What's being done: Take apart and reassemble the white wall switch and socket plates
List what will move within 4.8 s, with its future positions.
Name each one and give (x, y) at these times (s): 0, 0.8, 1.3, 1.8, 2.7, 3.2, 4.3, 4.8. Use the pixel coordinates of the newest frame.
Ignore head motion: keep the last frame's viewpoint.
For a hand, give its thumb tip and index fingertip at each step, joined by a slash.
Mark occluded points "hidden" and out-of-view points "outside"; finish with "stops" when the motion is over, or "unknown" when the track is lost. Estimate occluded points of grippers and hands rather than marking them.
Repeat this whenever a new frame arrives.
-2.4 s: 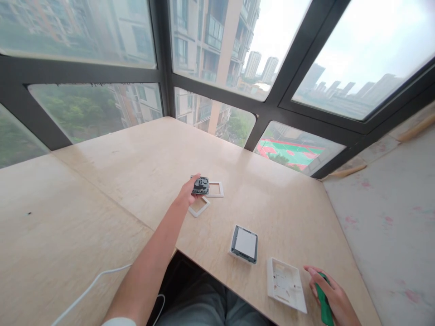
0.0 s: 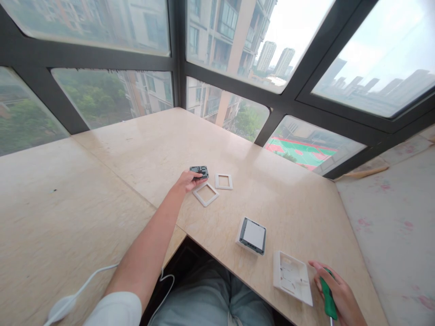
grey and white socket module: (199, 172) (202, 170) (186, 164) (194, 180) (194, 178) (195, 177) (198, 174) (194, 176)
left hand: (202, 176)/(201, 168) (203, 171)/(201, 165) (189, 160)/(185, 159) (198, 172)/(197, 174) (198, 169)/(199, 174) (198, 168)/(198, 172) (201, 169)/(199, 169) (189, 177)/(196, 169)

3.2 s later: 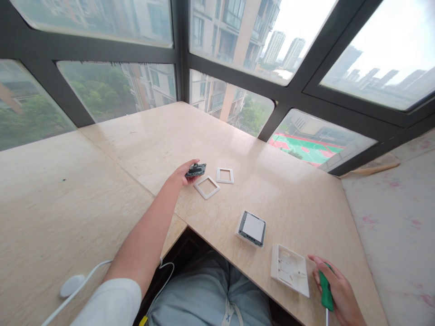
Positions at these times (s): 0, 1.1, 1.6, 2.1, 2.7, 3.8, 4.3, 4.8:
empty white mounting box: (290, 269) (290, 269) (290, 269) (290, 269) (290, 269) (181, 191) (178, 184) (173, 185)
green-handled screwdriver: (327, 302) (327, 301) (328, 302) (330, 303) (335, 307) (248, 184) (215, 166) (226, 165)
left hand: (200, 161)/(200, 166) (202, 163)/(200, 162) (190, 170)/(197, 162) (200, 175)/(198, 166) (305, 299)/(313, 253) (188, 196)/(174, 181) (186, 191)/(170, 175) (239, 226)/(235, 206)
right hand: (316, 258)/(309, 257) (315, 257)/(309, 257) (315, 259)/(309, 257) (317, 260)/(311, 258) (322, 258)/(313, 258) (255, 183)/(262, 186) (217, 174)/(219, 167) (230, 166)/(236, 160)

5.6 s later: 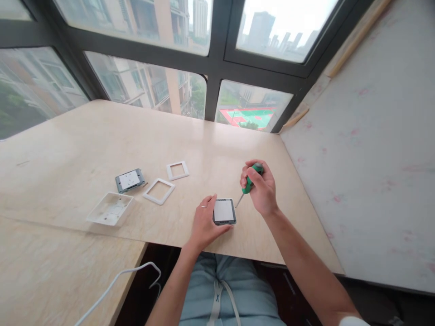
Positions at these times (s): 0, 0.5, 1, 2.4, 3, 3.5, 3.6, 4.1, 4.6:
green-handled screwdriver: (247, 188) (260, 194) (263, 193) (171, 179) (174, 183) stops
left hand: (230, 225)/(216, 195) (231, 224)/(221, 198) (232, 225)/(223, 201) (234, 233)/(225, 201) (233, 230)/(220, 197) (233, 224)/(208, 189) (232, 224)/(207, 190) (226, 224)/(211, 189) (229, 225)/(213, 190)
right hand: (250, 170)/(250, 167) (269, 178)/(270, 181) (278, 177)/(276, 180) (185, 189)/(177, 197) (199, 187)/(181, 186) (227, 231)/(215, 206) (226, 226)/(213, 207) (229, 221)/(215, 209) (227, 224)/(218, 209)

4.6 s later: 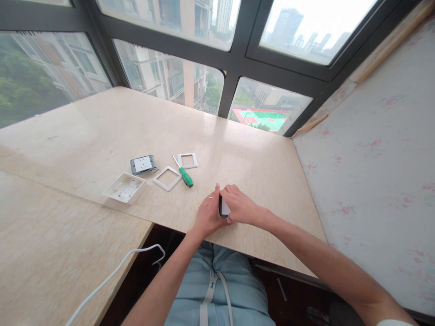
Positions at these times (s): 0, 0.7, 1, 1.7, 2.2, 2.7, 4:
white switch rocker cover: (225, 206) (225, 208) (228, 204) (187, 172) (154, 183) stops
left hand: (231, 219)/(219, 183) (231, 219)/(222, 187) (233, 221)/(224, 188) (235, 221)/(224, 191) (234, 216)/(230, 199) (235, 219)/(225, 192) (231, 216)/(227, 195)
right hand: (229, 217)/(222, 202) (228, 215)/(220, 205) (227, 213)/(225, 208) (191, 176)/(189, 167) (155, 179)/(155, 174) (200, 175)/(198, 171) (233, 214)/(224, 199)

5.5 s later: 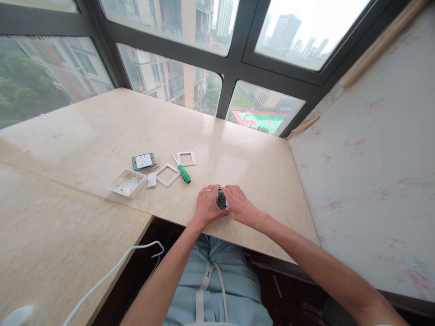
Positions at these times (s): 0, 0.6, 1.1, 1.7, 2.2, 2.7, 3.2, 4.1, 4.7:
green-handled screwdriver: (181, 169) (181, 169) (181, 169) (181, 169) (181, 169) (181, 169) (179, 168) (251, 181) (253, 179)
white switch rocker cover: (228, 203) (226, 195) (235, 185) (187, 166) (161, 163) stops
right hand: (230, 207)/(221, 197) (231, 208)/(221, 201) (231, 188)/(230, 187) (184, 167)/(181, 168) (161, 165)/(165, 166) (189, 158)/(190, 161) (184, 177)/(187, 177) (255, 170)/(255, 170) (260, 169)/(261, 170)

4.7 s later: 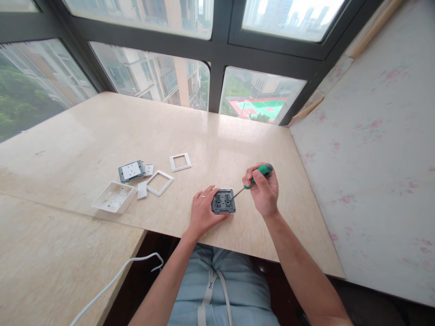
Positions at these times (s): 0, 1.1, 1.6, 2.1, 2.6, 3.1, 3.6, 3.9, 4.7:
green-handled screwdriver: (249, 184) (241, 184) (240, 182) (239, 185) (242, 182) (243, 185) (245, 186) (240, 188) (244, 189)
right hand: (256, 171)/(257, 172) (238, 177)/(245, 167) (241, 183)/(235, 160) (242, 182)/(237, 165) (240, 171)/(248, 162) (241, 173)/(255, 168) (242, 174)/(257, 172) (241, 191)/(239, 173) (242, 181)/(244, 174)

